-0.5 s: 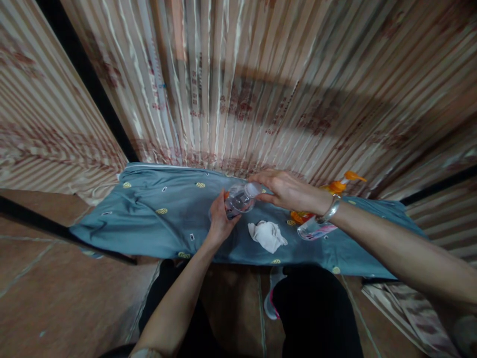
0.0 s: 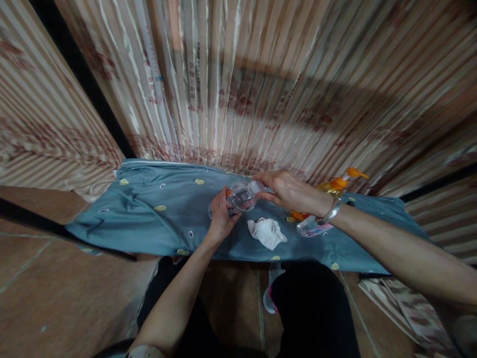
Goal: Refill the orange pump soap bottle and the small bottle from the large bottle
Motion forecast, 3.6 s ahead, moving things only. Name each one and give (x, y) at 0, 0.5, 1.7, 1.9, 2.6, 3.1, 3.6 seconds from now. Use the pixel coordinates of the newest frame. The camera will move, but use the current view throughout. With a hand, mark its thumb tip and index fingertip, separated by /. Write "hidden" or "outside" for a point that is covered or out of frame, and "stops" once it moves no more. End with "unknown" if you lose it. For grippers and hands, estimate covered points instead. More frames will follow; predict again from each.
crumpled white tissue: (267, 233) (267, 233) (267, 233) (267, 233) (258, 226) (267, 206) (260, 191)
left hand: (239, 212)/(226, 187) (239, 212)/(227, 188) (239, 212)/(228, 188) (238, 212)/(228, 188) (240, 209)/(223, 184) (250, 213)/(236, 193) (249, 210)/(237, 194)
right hand: (256, 195)/(254, 188) (254, 199)/(249, 185) (248, 195)/(252, 184) (249, 193)/(255, 188) (256, 235)/(258, 211) (269, 201)/(265, 194) (257, 201)/(259, 179)

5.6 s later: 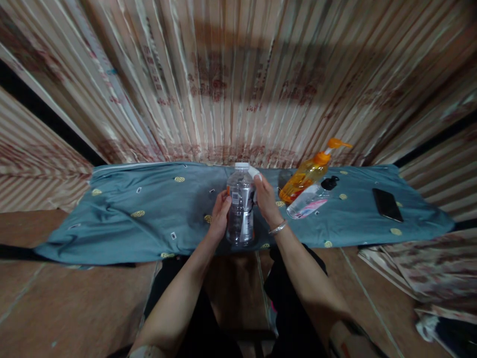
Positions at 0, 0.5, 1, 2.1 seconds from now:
clear plastic bottle with white cap: (241, 206) (241, 210) (239, 200) (231, 197)
crumpled white tissue: (255, 176) (254, 177) (252, 173) (239, 176)
left hand: (235, 197)/(231, 193) (244, 208)/(238, 202) (240, 202)/(232, 194) (240, 206)/(228, 194)
right hand: (254, 174)/(246, 174) (253, 169)/(241, 178) (250, 174)/(244, 166) (242, 178)/(230, 181)

